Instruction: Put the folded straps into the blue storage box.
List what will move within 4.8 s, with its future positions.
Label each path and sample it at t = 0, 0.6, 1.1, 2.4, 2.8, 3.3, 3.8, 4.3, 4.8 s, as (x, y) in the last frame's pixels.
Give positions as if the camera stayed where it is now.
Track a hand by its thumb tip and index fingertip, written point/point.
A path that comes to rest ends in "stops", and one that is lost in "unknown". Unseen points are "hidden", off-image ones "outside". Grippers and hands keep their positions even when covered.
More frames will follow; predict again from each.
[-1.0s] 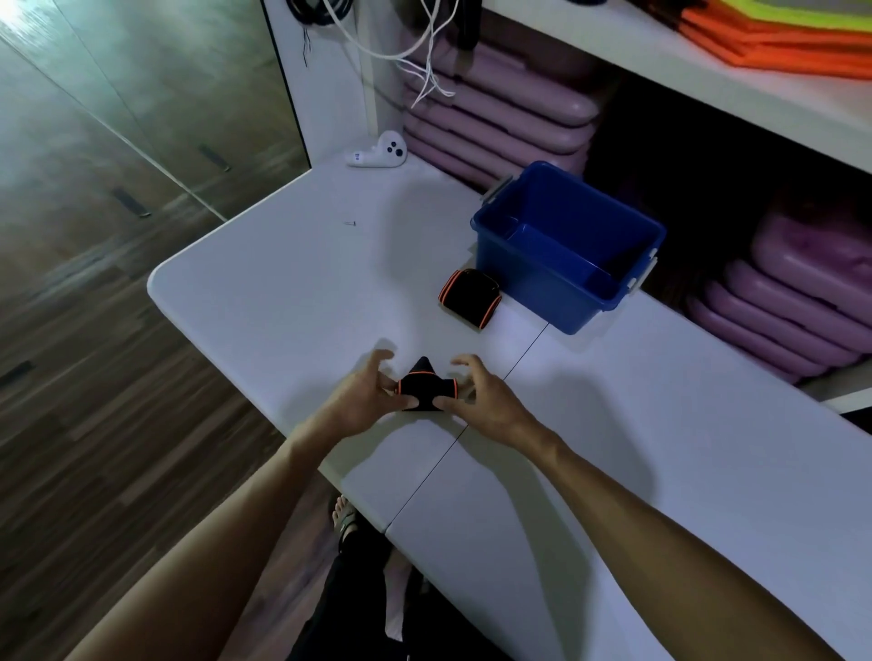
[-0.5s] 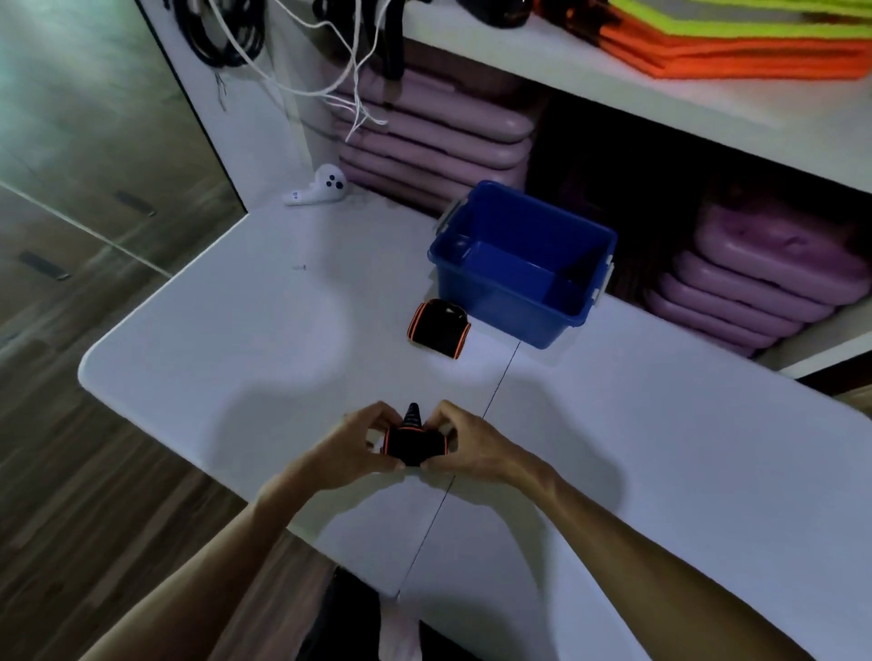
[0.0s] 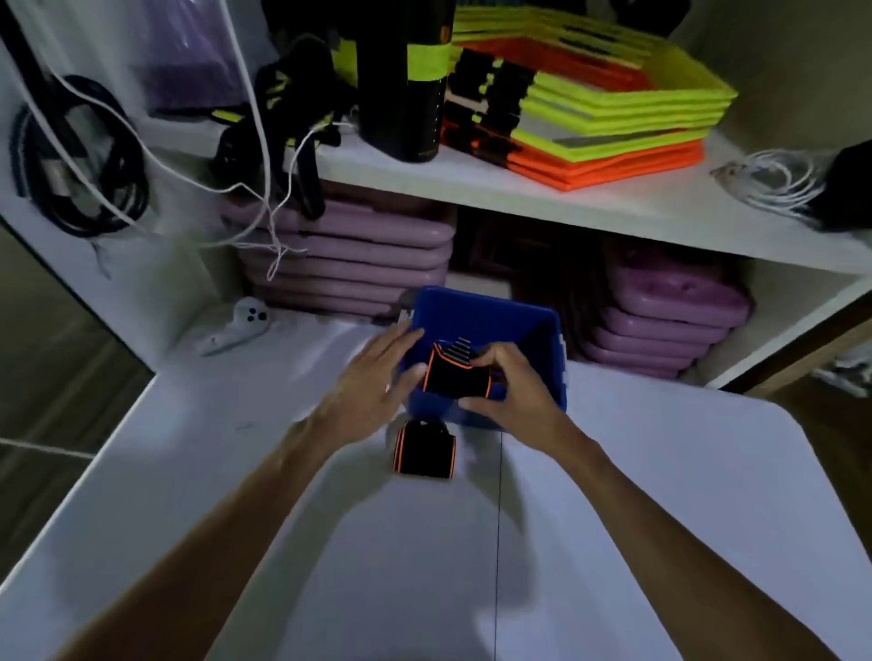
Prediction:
black strap with orange trim: (456, 376) (443, 349) (443, 348) (447, 350) (447, 350) (447, 350) (447, 350) (447, 350) hidden
black strap with orange trim: (425, 451) (425, 451) (425, 451) (453, 424) (499, 358) (485, 354) (486, 354) (500, 349) hidden
left hand: (418, 366)/(416, 326) (410, 348)/(411, 313) (413, 347)/(407, 313) (407, 388)/(408, 369) (431, 349)/(428, 311) (429, 349)/(430, 315) (433, 348)/(433, 318) (473, 317)/(463, 284) outside
right hand: (461, 403)/(475, 369) (454, 365)/(454, 337) (448, 362)/(464, 331) (461, 439)/(464, 406) (511, 384)/(511, 354) (506, 363)/(495, 340) (506, 362)/(489, 346) (515, 325)/(524, 310) outside

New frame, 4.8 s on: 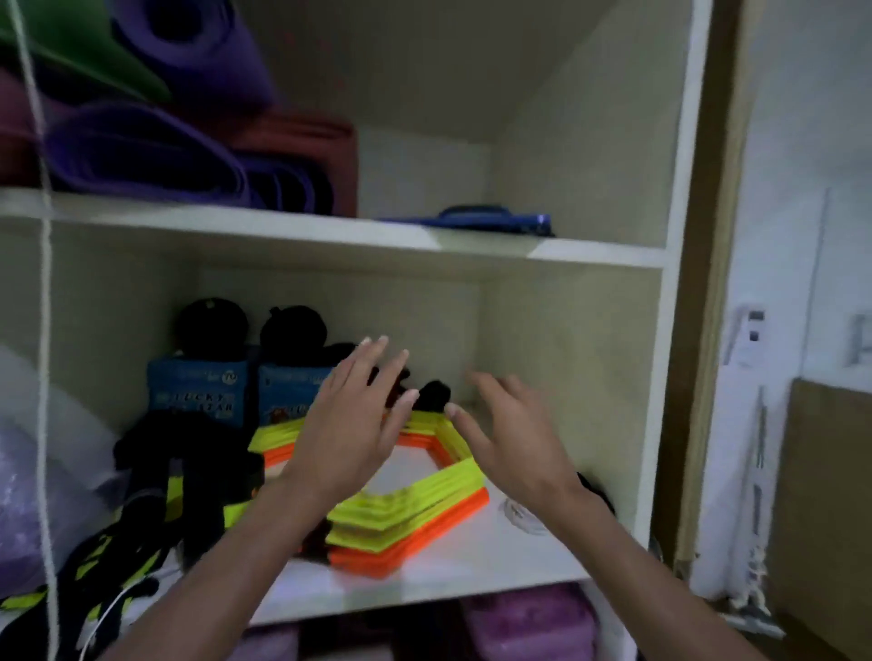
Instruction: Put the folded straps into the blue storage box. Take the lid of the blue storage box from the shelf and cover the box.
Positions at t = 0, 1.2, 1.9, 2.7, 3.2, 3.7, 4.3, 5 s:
blue box lid with handle: (470, 222) (486, 227) (475, 302) outside outside outside stops
left hand: (412, 396)/(404, 353) (470, 235)/(439, 179) (458, 247)/(462, 204) outside outside outside outside outside
right hand: (450, 405)/(461, 376) (527, 242)/(539, 234) (518, 268)/(518, 221) outside outside outside outside outside

